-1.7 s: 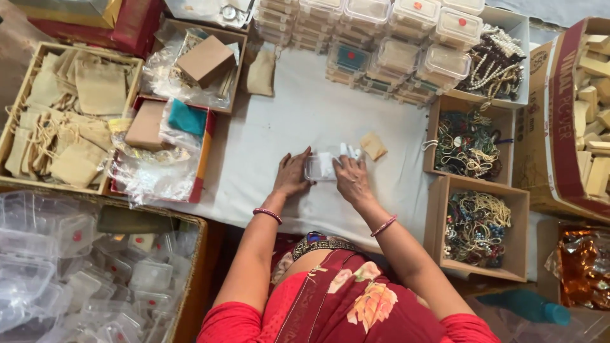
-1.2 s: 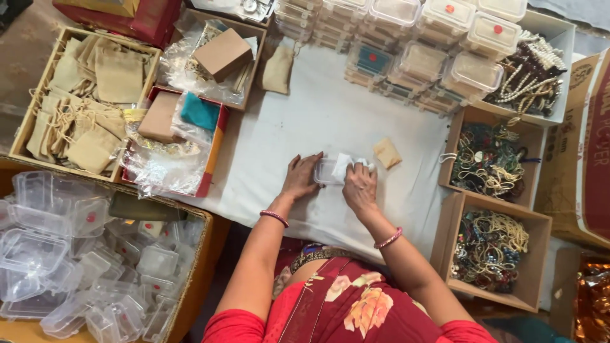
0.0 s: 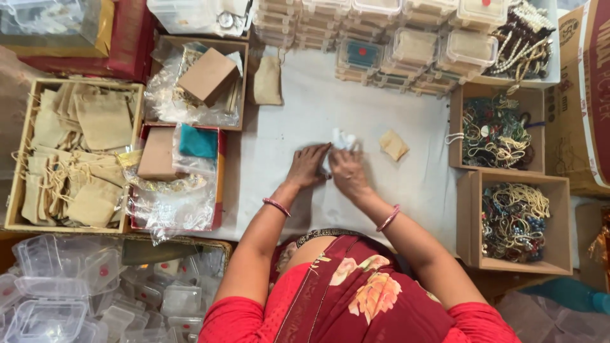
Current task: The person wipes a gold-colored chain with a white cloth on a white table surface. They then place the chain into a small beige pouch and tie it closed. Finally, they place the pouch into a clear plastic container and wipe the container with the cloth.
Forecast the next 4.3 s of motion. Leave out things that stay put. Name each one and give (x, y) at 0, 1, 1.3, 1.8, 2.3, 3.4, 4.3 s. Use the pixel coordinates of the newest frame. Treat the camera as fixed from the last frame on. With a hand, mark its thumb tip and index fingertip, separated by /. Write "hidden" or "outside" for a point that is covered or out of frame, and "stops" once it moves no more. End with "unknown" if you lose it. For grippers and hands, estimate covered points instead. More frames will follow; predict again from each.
small clear plastic container: (343, 160) (343, 158) (341, 159) (343, 157) (337, 159) (337, 159) (331, 158)
white cloth: (343, 142) (339, 160) (371, 150) (338, 138) (349, 149) (359, 162) (325, 157)
left hand: (328, 180)/(328, 143) (326, 174)/(322, 137) (330, 175)/(323, 137) (324, 174)/(322, 136) (330, 175)/(323, 138) (326, 175)/(324, 142) (312, 149)/(323, 151)
right hand: (339, 164)/(335, 154) (340, 182)/(330, 170) (362, 166)/(361, 164) (330, 163)/(329, 149) (350, 168)/(350, 170) (357, 185)/(353, 168) (311, 189)/(316, 165)

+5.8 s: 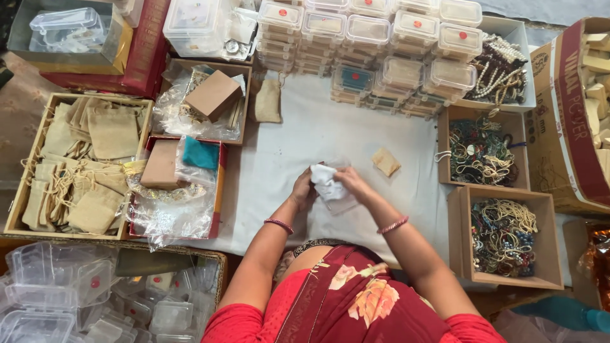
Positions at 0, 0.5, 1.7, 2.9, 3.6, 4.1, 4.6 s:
small clear plastic container: (335, 193) (333, 179) (331, 178) (341, 168) (362, 163) (356, 159) (360, 182)
white cloth: (327, 182) (329, 173) (327, 170) (337, 176) (352, 161) (337, 159) (359, 182)
left hand: (314, 167)/(323, 163) (310, 167)/(324, 166) (312, 168)/(321, 166) (326, 165)/(332, 157) (352, 175)/(353, 139) (329, 149)/(348, 144) (363, 202)/(373, 166)
right hand: (333, 177)/(328, 179) (318, 193)/(315, 184) (320, 191)/(319, 173) (333, 188)/(335, 177) (356, 164)/(343, 161) (337, 183)/(332, 168) (361, 168)/(346, 167)

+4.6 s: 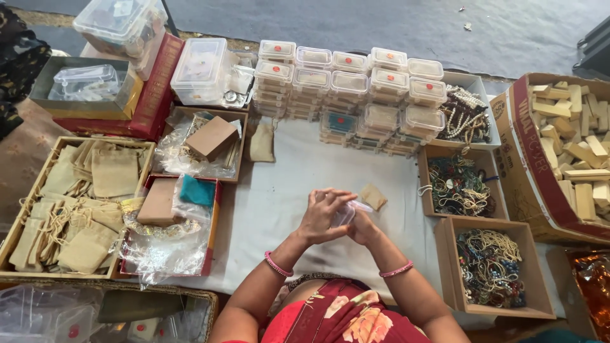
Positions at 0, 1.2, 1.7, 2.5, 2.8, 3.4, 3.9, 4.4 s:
small clear plastic container: (344, 212) (334, 200) (344, 195) (329, 192) (318, 187) (327, 184) (328, 182) (339, 192)
white cloth: (344, 213) (327, 196) (334, 197) (358, 191) (340, 184) (349, 194) (344, 179) (360, 175)
left hand: (347, 230)/(353, 195) (313, 175)/(312, 169) (325, 182)/(324, 174) (330, 197)/(324, 193) (324, 184)/(332, 182) (334, 192)/(341, 185) (336, 193)/(333, 179) (341, 201)/(344, 190)
right hand: (345, 201)/(331, 200) (317, 226)/(322, 211) (324, 204)/(323, 195) (377, 183)/(364, 183) (331, 206)/(331, 188) (337, 212)/(345, 195) (351, 190)/(344, 177) (371, 174)/(371, 164)

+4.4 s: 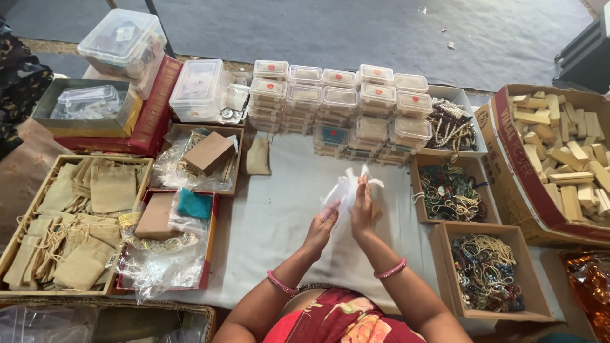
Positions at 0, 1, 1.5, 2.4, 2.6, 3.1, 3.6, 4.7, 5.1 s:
small clear plastic container: (335, 203) (329, 195) (335, 186) (323, 220) (322, 221) (328, 221) stops
white cloth: (355, 185) (323, 176) (347, 175) (326, 218) (324, 221) (404, 217) (416, 229) stops
small beige pouch: (376, 210) (376, 210) (376, 210) (376, 210) (376, 210) (376, 210) (362, 201) (327, 223) (329, 225)
left hand: (337, 211)/(340, 201) (330, 189)/(306, 170) (341, 199)/(334, 180) (324, 239)/(304, 204) (323, 246)/(302, 204) (320, 239)/(313, 213) (321, 240)/(312, 212) (325, 233)/(319, 222) (319, 226)/(318, 223)
right hand: (365, 184)/(365, 175) (340, 182)/(331, 182) (343, 177)/(350, 166) (319, 227)/(320, 217) (319, 240)/(312, 234) (397, 212)/(400, 208) (367, 211)/(375, 206) (334, 231)/(332, 224) (334, 227)/(335, 223)

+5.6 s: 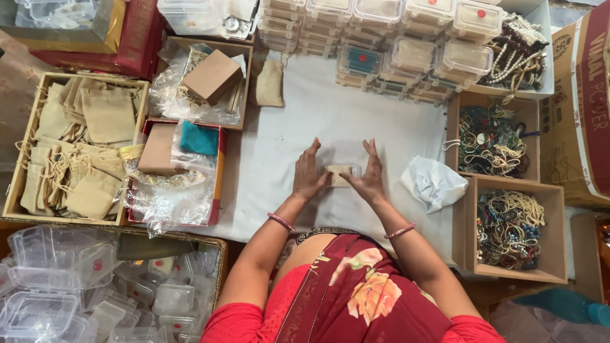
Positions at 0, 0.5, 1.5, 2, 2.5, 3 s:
small clear plastic container: (339, 176) (341, 174) (363, 61) (368, 55) stops
small beige pouch: (339, 176) (340, 173) (364, 62) (368, 56) stops
left hand: (329, 173)/(315, 139) (328, 190)/(328, 177) (329, 179)/(322, 159) (329, 183)/(323, 169) (333, 177)/(330, 166) (312, 160)/(307, 146)
right hand: (340, 173)/(374, 139) (346, 192)/(349, 177) (370, 75)/(376, 62) (356, 101)/(366, 79) (422, 161)/(431, 149) (540, 163)/(544, 159)

